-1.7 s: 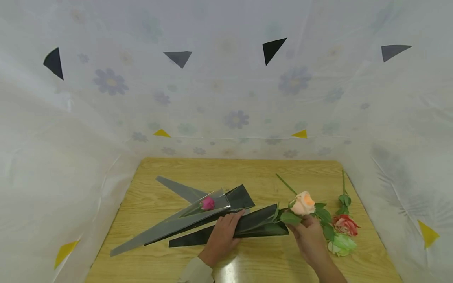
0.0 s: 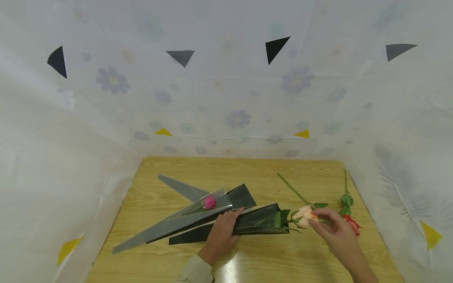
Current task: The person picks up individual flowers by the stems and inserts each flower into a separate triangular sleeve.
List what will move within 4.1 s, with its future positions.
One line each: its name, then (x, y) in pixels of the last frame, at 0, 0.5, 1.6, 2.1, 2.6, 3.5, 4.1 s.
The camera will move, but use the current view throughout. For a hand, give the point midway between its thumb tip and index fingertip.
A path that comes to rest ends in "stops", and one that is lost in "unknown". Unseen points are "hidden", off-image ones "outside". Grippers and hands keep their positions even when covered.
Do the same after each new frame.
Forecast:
peach rose: (297, 218) (282, 221) (268, 229) (260, 232) (248, 227) (224, 218) (217, 217)
black triangular sleeve: (239, 225) (240, 225) (242, 231) (239, 232) (228, 230) (201, 230) (194, 230)
left hand: (244, 220) (244, 221) (247, 227) (246, 226) (236, 225) (212, 223) (203, 222)
right hand: (314, 218) (297, 221) (282, 229) (274, 233) (280, 218) (262, 220) (251, 211)

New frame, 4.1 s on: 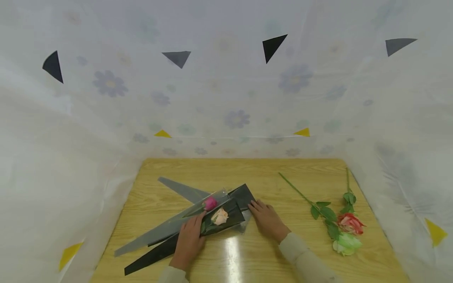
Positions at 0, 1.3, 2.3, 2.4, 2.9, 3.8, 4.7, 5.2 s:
peach rose: (219, 218) (219, 218) (231, 228) stops
black triangular sleeve: (196, 233) (194, 234) (201, 249) (200, 249) (153, 272) stops
black triangular sleeve: (241, 197) (253, 208) (255, 207) (254, 207) (256, 201) (249, 206) (242, 207) (239, 211)
silver sleeve with pink flower: (183, 219) (185, 222) (190, 227) stops
silver triangular sleeve: (195, 195) (210, 198) stops
left hand: (205, 223) (209, 225) (224, 228) (224, 227) (227, 222) (248, 212) (227, 201) (223, 208)
right hand: (253, 211) (270, 210) (267, 198) (267, 197) (269, 187) (266, 196) (274, 205) (278, 205)

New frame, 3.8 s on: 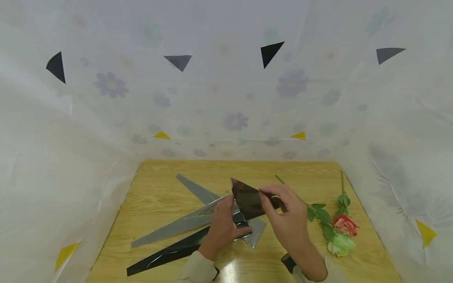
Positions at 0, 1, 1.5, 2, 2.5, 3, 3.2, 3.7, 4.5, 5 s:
black triangular sleeve: (247, 204) (240, 204) (237, 209) (230, 224) (229, 234) (229, 235) (229, 235) (229, 238) (225, 242) (226, 241)
left hand: (245, 212) (225, 200) (221, 208) (222, 224) (226, 233) (228, 234) (229, 235) (230, 236) (238, 241) (238, 241)
right hand: (263, 195) (271, 204) (275, 205) (271, 218) (274, 228) (274, 228) (272, 228) (266, 230) (260, 236) (261, 235)

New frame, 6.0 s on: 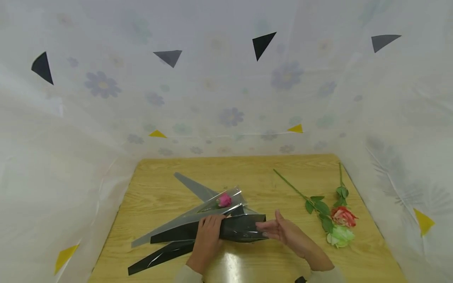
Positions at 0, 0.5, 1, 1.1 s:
pale green rose: (325, 218) (325, 218) (320, 209) (320, 208)
right hand: (270, 220) (292, 218) (321, 215) (322, 215)

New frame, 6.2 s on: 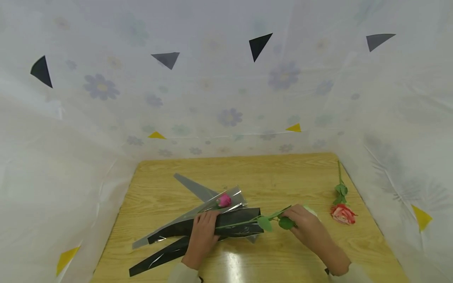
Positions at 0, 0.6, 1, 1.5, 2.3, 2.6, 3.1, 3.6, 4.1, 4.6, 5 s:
pale green rose: (280, 216) (269, 220) (260, 224) (262, 220) (270, 215) (269, 216) (267, 216) (261, 217) stops
black triangular sleeve: (217, 224) (224, 224) (227, 225) (223, 222) (220, 220) (221, 221) (223, 222) (223, 223) stops
left hand: (222, 223) (227, 224) (229, 223) (228, 222) (224, 220) (227, 220) (229, 223) stops
right hand: (285, 221) (276, 223) (272, 225) (275, 217) (292, 218) (290, 218) (288, 215) (280, 219) (277, 221) (285, 218) (283, 220)

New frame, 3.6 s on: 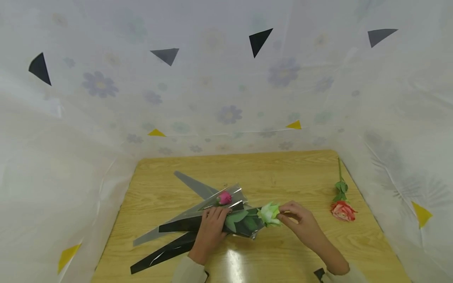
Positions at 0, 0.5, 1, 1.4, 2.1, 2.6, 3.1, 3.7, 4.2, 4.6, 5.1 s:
pale green rose: (261, 215) (261, 215) (266, 215) (264, 216) (260, 218) (253, 222) (249, 224) (233, 209) (209, 198) (200, 199) (194, 191)
black triangular sleeve: (223, 221) (224, 223) (224, 222) (224, 223) (227, 221) (228, 222) (227, 222) (210, 217) (185, 214) (174, 217) (169, 217)
left hand: (232, 220) (231, 221) (232, 220) (231, 219) (234, 219) (235, 220) (235, 221) (221, 213) (200, 207) (193, 207) (192, 208)
right hand: (280, 216) (277, 219) (285, 216) (283, 218) (275, 220) (267, 226) (264, 227) (270, 218) (264, 226) (260, 217) (259, 217)

